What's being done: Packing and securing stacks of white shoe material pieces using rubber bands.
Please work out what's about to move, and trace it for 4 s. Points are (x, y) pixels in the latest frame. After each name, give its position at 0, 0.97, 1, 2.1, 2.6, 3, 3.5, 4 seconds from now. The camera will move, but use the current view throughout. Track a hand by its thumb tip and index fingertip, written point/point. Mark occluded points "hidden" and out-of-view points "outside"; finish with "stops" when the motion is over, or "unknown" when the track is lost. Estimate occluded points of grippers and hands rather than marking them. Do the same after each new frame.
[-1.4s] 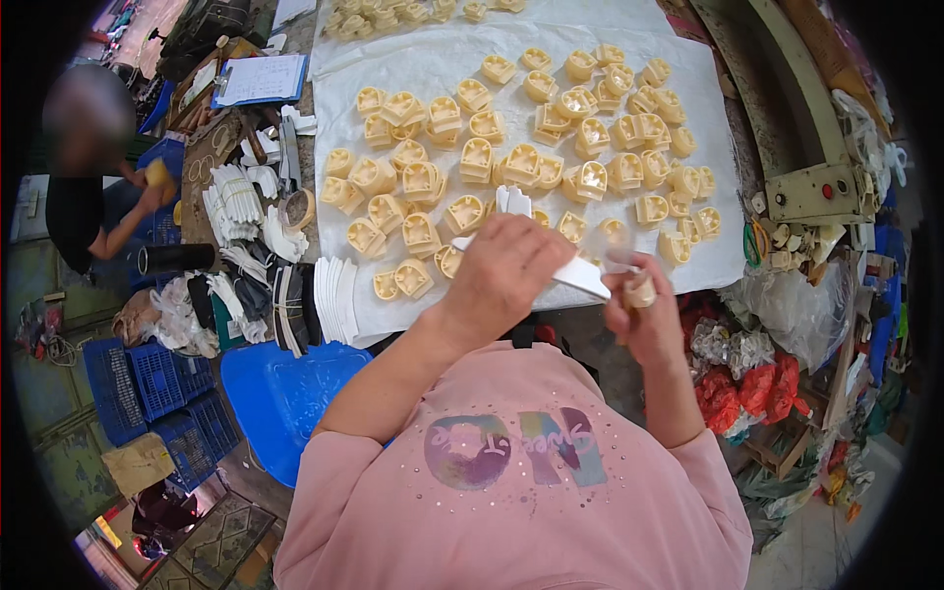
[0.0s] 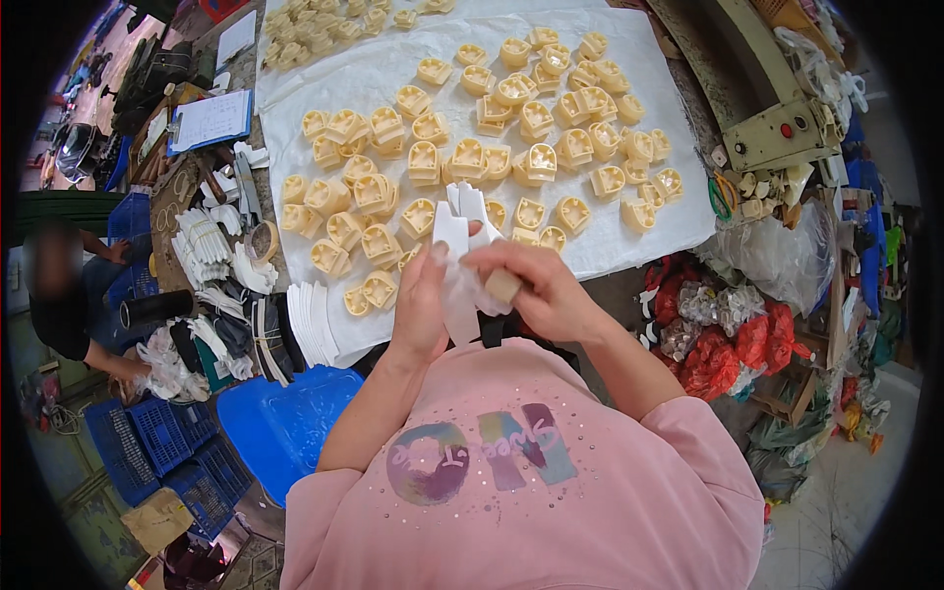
white shoe material strip with brown underside: (456, 268) (618, 377) (619, 375) (545, 278) (524, 275) (522, 265) (510, 248) (489, 232)
white shoe material strip: (459, 271) (619, 379) (620, 378) (549, 279) (528, 276) (527, 267) (523, 269) (557, 260)
translucent backing film: (469, 286) (650, 362) (642, 351) hidden hidden hidden hidden hidden
thin metal awl: hidden (641, 365) (641, 363) (592, 263) (563, 254) (564, 257) (561, 255) hidden
left hand: (441, 242)/(471, 228) (614, 373)/(606, 380) (614, 372)/(607, 379) (551, 253)/(566, 234) (529, 241)/(550, 227) (523, 236)/(549, 221) (516, 249)/(532, 235) (486, 219)/(503, 199)
right hand: (509, 285)/(472, 259) (656, 376)/(658, 368) (643, 386)/(650, 378) (562, 276)/(561, 267) (531, 275)/(533, 260) (528, 277)/(537, 257) (531, 276)/(536, 250) (562, 242)/(564, 241)

